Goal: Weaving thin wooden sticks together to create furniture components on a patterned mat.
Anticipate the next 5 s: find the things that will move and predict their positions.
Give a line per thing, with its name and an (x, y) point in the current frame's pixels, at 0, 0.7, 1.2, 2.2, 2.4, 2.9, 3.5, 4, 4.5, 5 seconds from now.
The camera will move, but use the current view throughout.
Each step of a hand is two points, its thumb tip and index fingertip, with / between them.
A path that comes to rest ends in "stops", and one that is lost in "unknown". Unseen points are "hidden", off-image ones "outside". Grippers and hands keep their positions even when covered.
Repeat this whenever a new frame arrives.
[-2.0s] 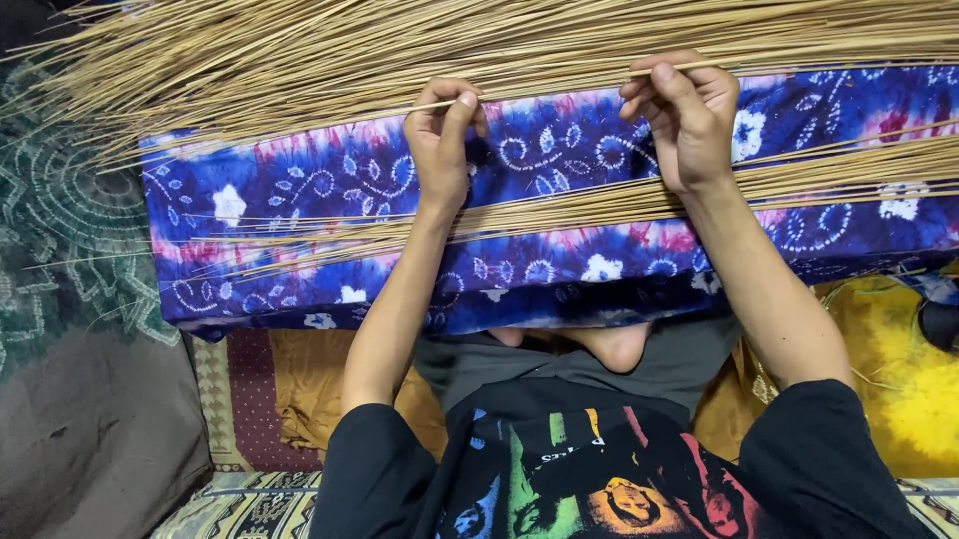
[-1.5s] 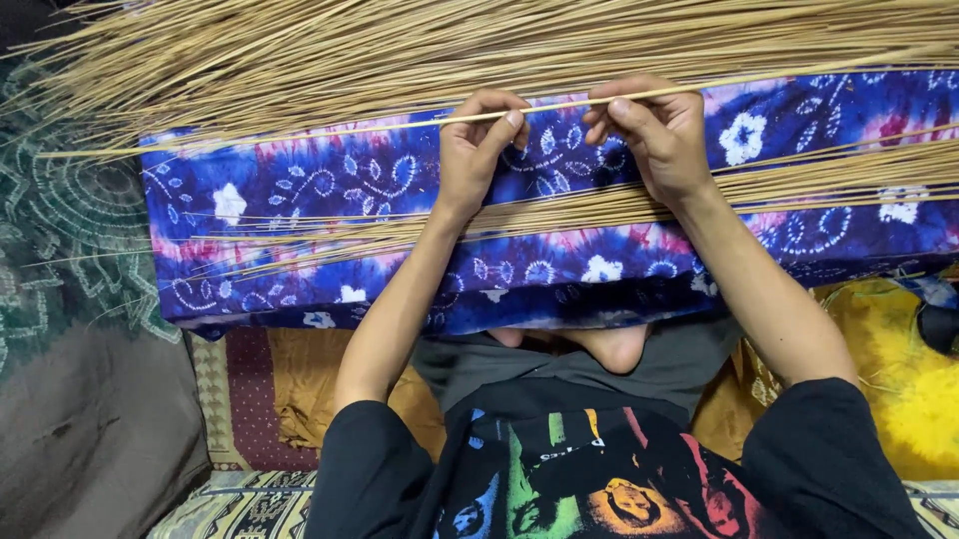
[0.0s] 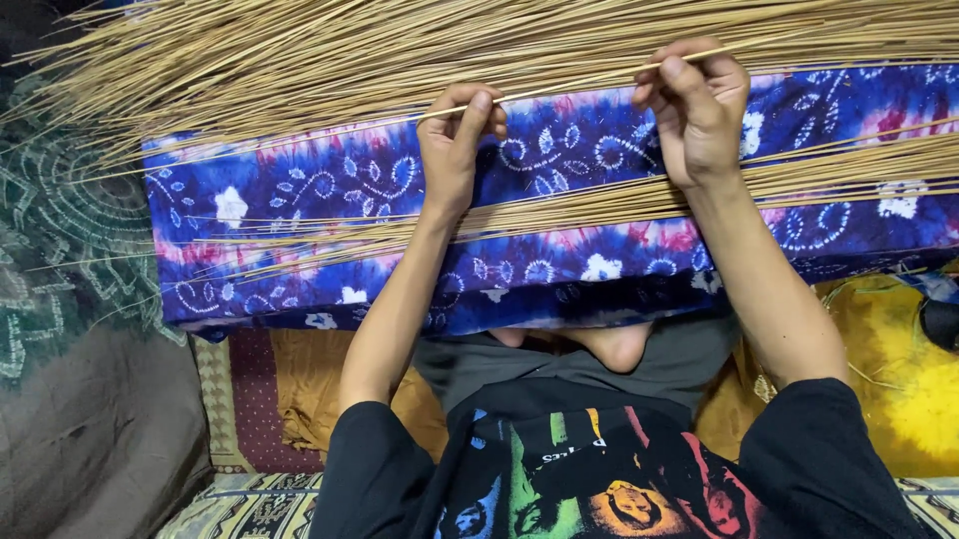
thin wooden stick: (551, 88) (565, 77) (585, 125) hidden hidden hidden hidden hidden hidden hidden
small bundle of thin wooden sticks: (584, 205) (584, 205) (584, 205) (601, 201) (603, 215) (596, 267) (597, 242) (631, 217) (608, 237) (608, 237)
left hand: (487, 99)/(496, 95) (468, 89)/(478, 86) (506, 180)/(503, 182) (514, 250)/(493, 185) (502, 264)/(488, 209) (482, 273)/(484, 261) (468, 255)/(468, 241) (457, 236)/(452, 213) (474, 164)/(480, 152) (467, 159)/(471, 146)
right hand: (665, 64)/(666, 54) (915, 23)/(898, 17) (658, 129)/(646, 125) (683, 224)/(701, 154) (674, 262)/(698, 173) (705, 243)/(701, 225) (743, 200)/(752, 192) (712, 185)/(728, 141) (706, 76)/(708, 72) (752, 57)/(751, 61)

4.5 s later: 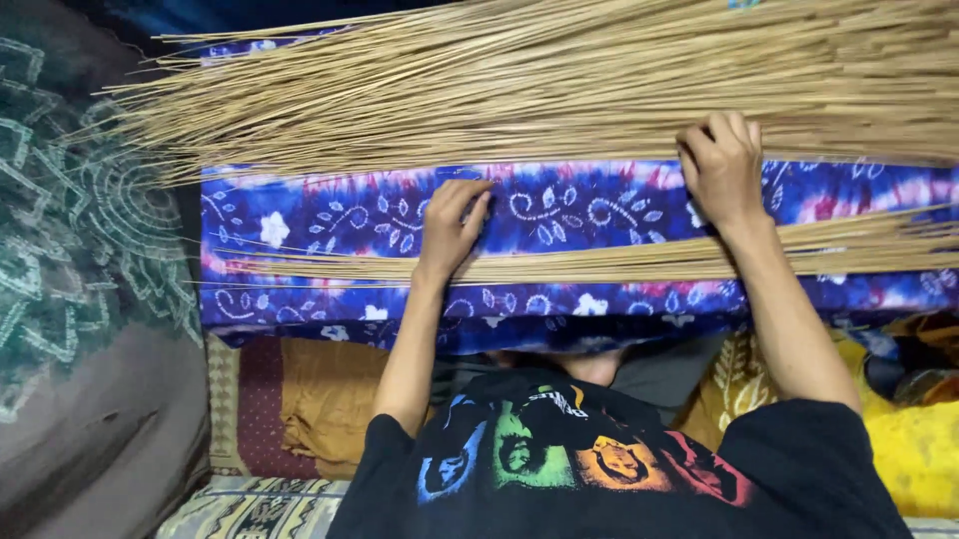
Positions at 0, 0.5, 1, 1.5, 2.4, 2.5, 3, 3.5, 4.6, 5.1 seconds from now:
thin wooden stick: hidden hidden (567, 45) (589, 201) (604, 192) (606, 193) (491, 198) (442, 210) (319, 236) (308, 257)
left hand: (488, 196)/(493, 186) (482, 192)/(485, 182) (526, 215)/(531, 205) (545, 213)/(548, 188) (440, 208)/(455, 207) (439, 207)/(454, 205) (450, 190)/(456, 184) (397, 210)/(406, 208) (545, 215)/(548, 209) (557, 213)/(559, 207)
right hand: (680, 145)/(681, 142) (715, 132)/(714, 134) (796, 83)/(786, 82) (602, 189)/(592, 197) unknown

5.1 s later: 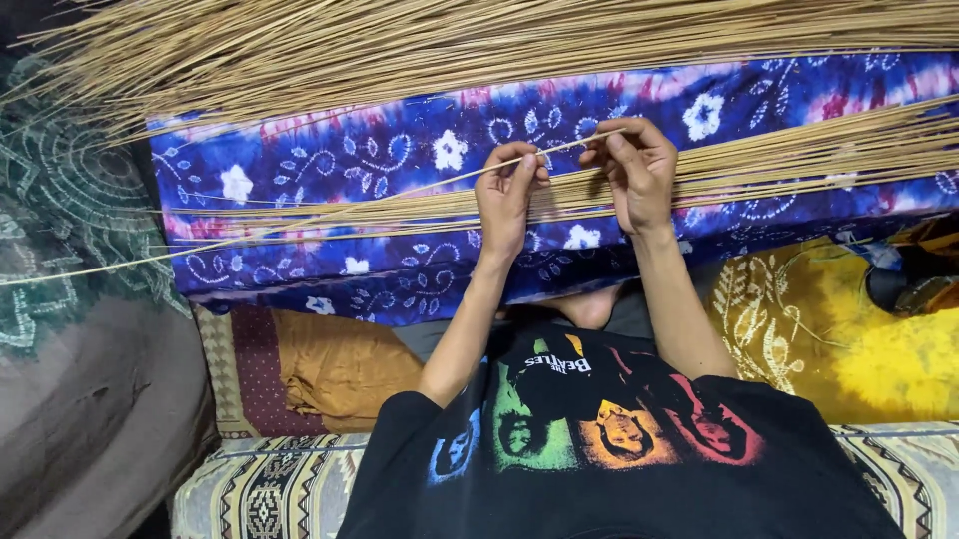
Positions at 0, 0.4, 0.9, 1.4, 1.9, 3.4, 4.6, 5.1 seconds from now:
thin wooden stick: (240, 240) (245, 247) (246, 238) (249, 229) (249, 217) (249, 229) (253, 223) (249, 229)
left hand: (533, 157)/(534, 149) (533, 155)/(534, 149) (544, 151)/(545, 142) (553, 146)/(553, 136) (548, 142)/(551, 134) (555, 145)/(555, 135) (552, 147)/(550, 135) (545, 141)/(547, 133)
right hand: (613, 136)/(604, 129) (634, 123)/(635, 117) (639, 126)/(637, 125) (650, 117)/(647, 118) (645, 119)/(644, 123) (600, 136)/(604, 148) (642, 126)/(646, 128) (593, 139)/(595, 138)

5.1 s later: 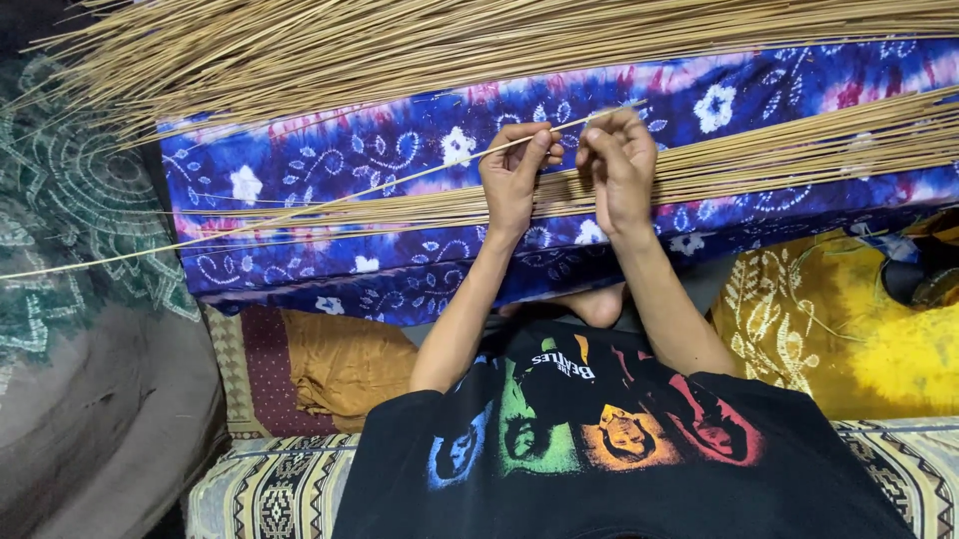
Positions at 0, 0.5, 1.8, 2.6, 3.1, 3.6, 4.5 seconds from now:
thin wooden stick: (250, 226) (281, 185) (315, 170) (331, 155) (352, 160) (363, 152) (432, 148)
left hand: (545, 135)/(547, 127) (546, 140)/(546, 127) (538, 140)/(539, 125) (519, 130)/(525, 120) (518, 137)/(519, 123) (505, 135)/(507, 123) (518, 137)/(523, 124)
right hand: (593, 132)/(595, 131) (657, 111)/(654, 103) (666, 112)/(664, 104) (676, 101)/(666, 99) (671, 103)/(668, 97) (666, 106)/(666, 97) (660, 109)/(661, 101)

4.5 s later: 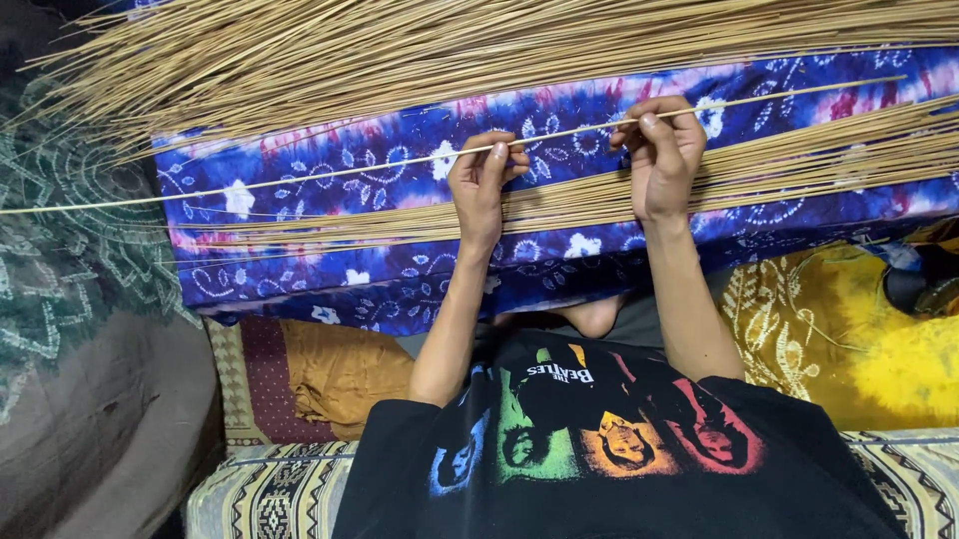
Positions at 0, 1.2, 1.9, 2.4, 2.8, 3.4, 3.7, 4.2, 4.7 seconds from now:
thin wooden stick: (420, 160) (461, 148) (474, 148) (483, 148) (493, 146) (509, 143) (521, 140) (549, 134) (555, 131)
right hand: (643, 119)/(643, 112) (631, 120)/(631, 111) (622, 123)/(624, 114) (612, 127)/(612, 117) (618, 124)/(620, 112) (618, 123)/(618, 114) (630, 122)/(632, 113) (623, 124)/(624, 115) (619, 124)/(618, 114)

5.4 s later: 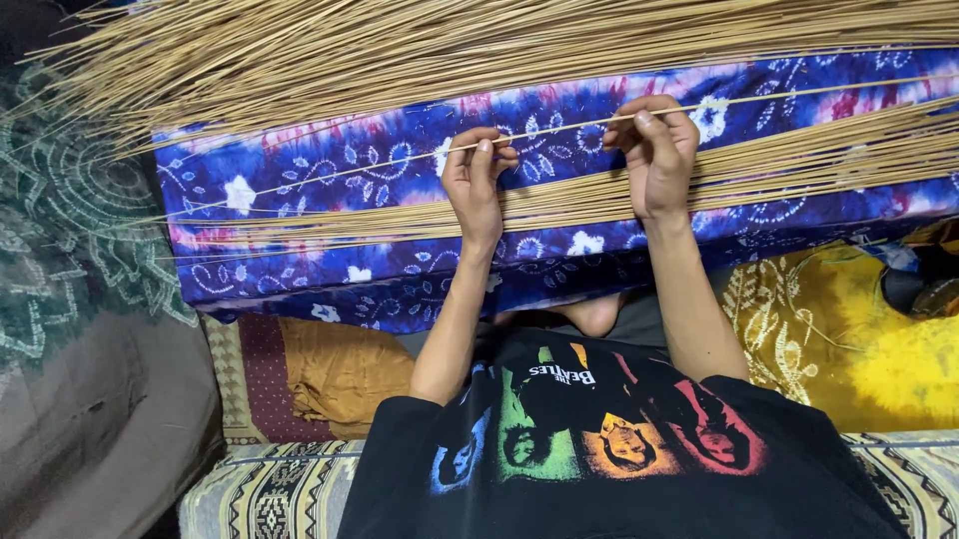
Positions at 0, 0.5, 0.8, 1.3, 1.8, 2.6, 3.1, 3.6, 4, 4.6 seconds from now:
thin wooden stick: (566, 127) (562, 136) (560, 131) (552, 128) (553, 124) (542, 124) (544, 123) (556, 125) stops
left hand: (489, 145)/(493, 132) (517, 145)/(519, 137) (504, 148)/(504, 134) (487, 146)/(487, 132) (448, 139)/(450, 133) (462, 134)/(466, 130) (465, 139)/(471, 133) (482, 149)/(482, 136) (491, 152)/(490, 140) (474, 146)/(482, 160)
right hand: (635, 119)/(632, 109) (605, 129)/(595, 124) (621, 124)/(617, 115) (622, 120)/(624, 111) (626, 112)/(624, 109) (613, 109)/(610, 105) (622, 102)/(619, 99) (605, 117)/(603, 108) (590, 127)/(587, 120) (609, 114)/(605, 112)

